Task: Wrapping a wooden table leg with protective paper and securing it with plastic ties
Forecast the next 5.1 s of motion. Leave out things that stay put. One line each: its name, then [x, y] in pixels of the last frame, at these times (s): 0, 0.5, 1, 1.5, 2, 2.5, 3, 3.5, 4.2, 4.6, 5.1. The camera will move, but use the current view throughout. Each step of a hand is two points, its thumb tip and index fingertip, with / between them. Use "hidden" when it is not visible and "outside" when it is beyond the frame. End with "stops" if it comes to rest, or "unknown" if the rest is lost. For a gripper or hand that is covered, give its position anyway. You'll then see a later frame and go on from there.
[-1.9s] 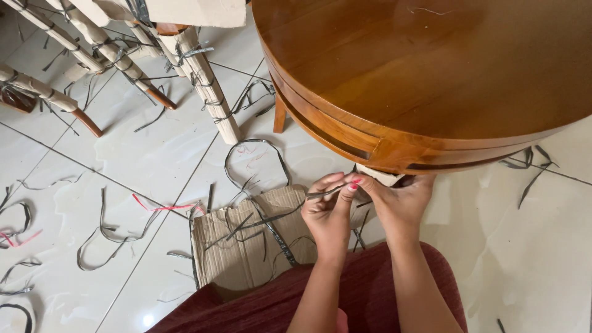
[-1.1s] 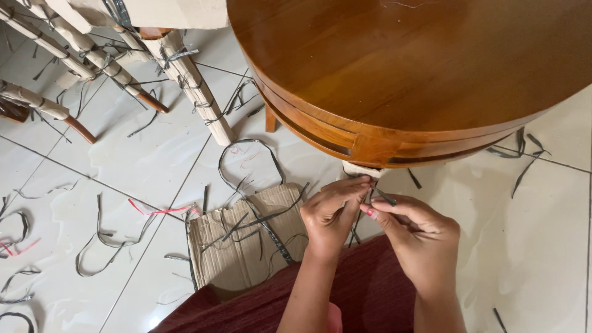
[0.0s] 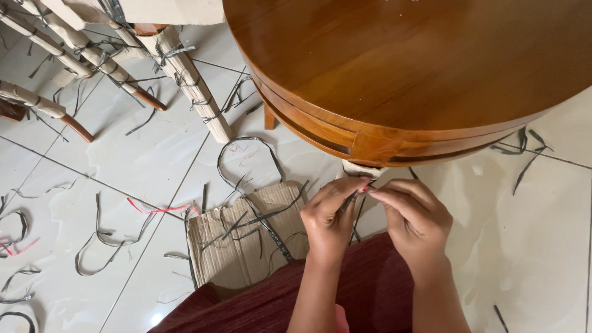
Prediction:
black plastic tie: [368, 185] [357, 173] [352, 169] [357, 178] [360, 182] [364, 186] [367, 178] [377, 179] [376, 184] [372, 182] [368, 178]
left hand: [365, 183]/[369, 180] [363, 171]/[340, 171] [352, 174]/[343, 163] [338, 177]/[335, 165] [358, 190]/[358, 189] [363, 194]/[361, 196] [366, 190]/[366, 201] [366, 181]/[373, 180] [369, 187]/[376, 186] [367, 187]/[365, 183] [366, 212]/[368, 199]
right hand: [380, 189]/[372, 194] [388, 183]/[367, 183] [387, 176]/[368, 175] [390, 209]/[372, 187] [380, 183]/[367, 187] [377, 188]/[376, 185] [384, 172]/[394, 176] [374, 189]/[393, 191] [384, 182]/[387, 180] [380, 183]/[380, 183] [385, 187]/[384, 189]

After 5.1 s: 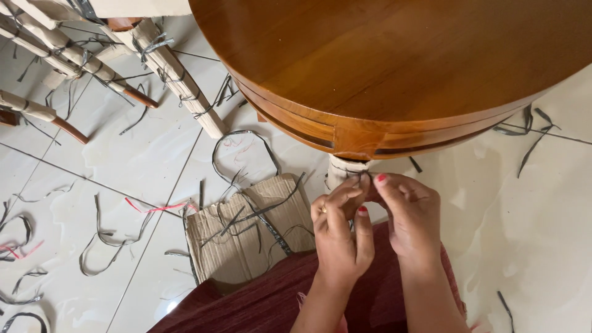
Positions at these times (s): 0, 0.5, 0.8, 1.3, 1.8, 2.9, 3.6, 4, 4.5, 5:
black plastic tie: [257, 213] [257, 213] [257, 213] [257, 213] [257, 213] [269, 223] [380, 173] [338, 168] [340, 189] [347, 198]
left hand: [359, 208]/[360, 195] [369, 181]/[333, 173] [366, 181]/[334, 188] [350, 175]/[321, 194] [293, 282]/[288, 286] [298, 276]/[292, 266] [316, 199]/[323, 187] [324, 159]/[335, 152] [350, 198]/[343, 186] [351, 200]/[360, 195]
right hand: [380, 180]/[378, 182] [371, 174]/[369, 172] [375, 180]/[375, 176] [387, 163]/[389, 162] [342, 246]/[348, 244] [289, 222]/[289, 226] [388, 172]/[382, 168] [386, 178]/[381, 177] [364, 206]/[366, 209] [352, 214]/[353, 206]

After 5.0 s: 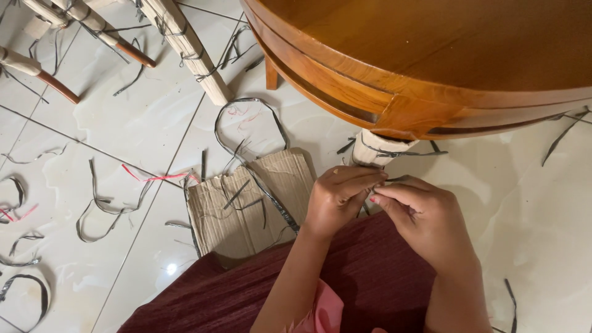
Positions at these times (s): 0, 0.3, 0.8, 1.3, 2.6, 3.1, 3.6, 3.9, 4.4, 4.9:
black plastic tie: [379, 183] [386, 178] [375, 179] [374, 175] [391, 183] [390, 184] [386, 178] [383, 173] [388, 173] [381, 171]
left hand: [374, 182]/[384, 177] [367, 182]/[382, 178] [366, 190]/[379, 192] [376, 184]/[380, 183] [391, 184]/[386, 172] [383, 168]/[388, 164] [368, 171]/[371, 172] [373, 173]/[377, 168] [384, 176]/[391, 173] [378, 169]/[380, 165]
right hand: [375, 199]/[376, 190] [402, 184]/[412, 172] [381, 177]/[385, 169] [381, 184]/[379, 183] [402, 186]/[401, 185] [393, 194]/[390, 193] [393, 183]/[378, 188] [391, 176]/[386, 175] [393, 174]/[393, 168] [384, 173]/[384, 169]

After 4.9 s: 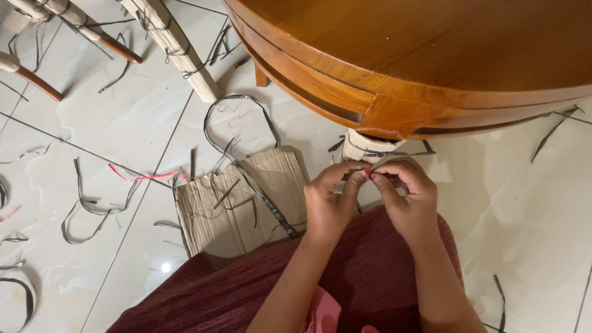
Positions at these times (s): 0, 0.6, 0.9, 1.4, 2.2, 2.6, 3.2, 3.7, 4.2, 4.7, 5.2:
black plastic tie: [367, 171] [361, 173] [361, 173] [364, 171] [368, 174] [368, 173] [367, 170] [365, 170] [367, 170] [366, 171] [362, 187]
left hand: [366, 167]/[368, 164] [363, 185]/[348, 175] [366, 196]/[353, 185] [362, 183]/[341, 167] [364, 183]/[344, 167] [360, 177]/[332, 159] [366, 180]/[333, 159] [365, 181]/[336, 160] [361, 177]/[365, 173] [351, 175]/[350, 171] [237, 259]/[194, 250]
right hand: [372, 171]/[373, 168] [372, 177]/[372, 172] [377, 174]/[372, 176] [374, 170]/[370, 173] [373, 181]/[370, 178] [373, 179]/[372, 177] [369, 173]/[372, 168] [366, 175]/[368, 171] [369, 176]/[365, 179] [377, 178]/[385, 165] [461, 189]/[470, 174]

